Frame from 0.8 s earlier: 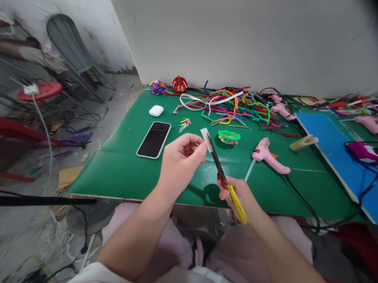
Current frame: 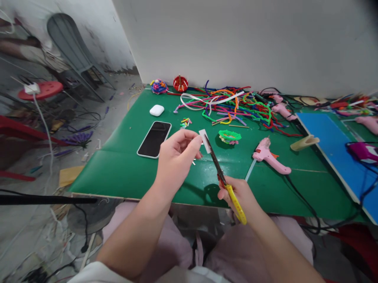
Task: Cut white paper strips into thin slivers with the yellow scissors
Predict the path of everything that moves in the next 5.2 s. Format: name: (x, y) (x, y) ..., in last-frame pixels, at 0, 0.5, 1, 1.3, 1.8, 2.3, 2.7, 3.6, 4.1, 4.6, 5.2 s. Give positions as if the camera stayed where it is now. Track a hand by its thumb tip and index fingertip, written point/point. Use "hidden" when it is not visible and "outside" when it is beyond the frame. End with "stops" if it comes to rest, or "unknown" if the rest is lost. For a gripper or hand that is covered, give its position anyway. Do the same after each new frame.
white paper strip: (204, 140) (205, 141) (204, 142) (204, 142) (206, 144) (208, 145) (209, 146) (209, 146) (208, 146) (208, 146) (198, 139)
left hand: (201, 137)/(202, 143) (203, 138)/(203, 143) (203, 139)/(202, 144) (203, 140)/(202, 144) (206, 141)/(205, 146) (207, 142)/(206, 146) (209, 143)/(208, 147) (209, 143)/(208, 149) (208, 143)/(208, 148) (207, 143)/(206, 148) (196, 135)/(196, 138)
right hand: (214, 192)/(226, 194) (215, 193)/(222, 197) (213, 193)/(219, 197) (213, 197)/(219, 196) (215, 193)/(218, 194) (211, 195)/(216, 192) (215, 198)/(218, 194) (217, 194)/(223, 196) (218, 194)/(224, 196) (222, 195)/(225, 196) (217, 187)/(215, 186)

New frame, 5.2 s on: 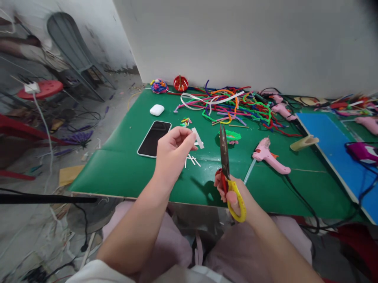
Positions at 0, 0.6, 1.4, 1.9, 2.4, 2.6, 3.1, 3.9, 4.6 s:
yellow-handled scissors: (227, 177) (219, 180) (221, 183) stops
white paper strip: (198, 138) (191, 134) (196, 137) stops
left hand: (196, 135)/(196, 138) (188, 131)/(188, 135) (194, 134)/(193, 141) stops
right hand: (216, 187)/(215, 186) (222, 206)/(217, 193) (222, 203)/(219, 196) (220, 203)/(218, 196) (222, 204)/(220, 197) (222, 204)/(221, 197) (217, 201)/(223, 196) (211, 198)/(224, 197) (212, 198)/(226, 196)

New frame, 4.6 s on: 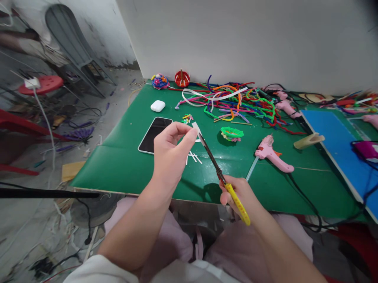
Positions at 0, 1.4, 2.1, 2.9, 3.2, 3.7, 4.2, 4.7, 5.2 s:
white paper strip: (198, 132) (200, 130) (208, 137) (207, 136) (207, 136) stops
left hand: (196, 129)/(195, 134) (201, 134)/(201, 138) (207, 142)/(207, 145) (208, 142)/(206, 145) (205, 139)/(205, 143) stops
right hand: (214, 195)/(228, 193) (212, 197)/(224, 192) (222, 197)/(218, 189) (226, 201)/(225, 192) (224, 200)/(227, 192) (216, 196)/(227, 193) (215, 196)/(228, 193) stops

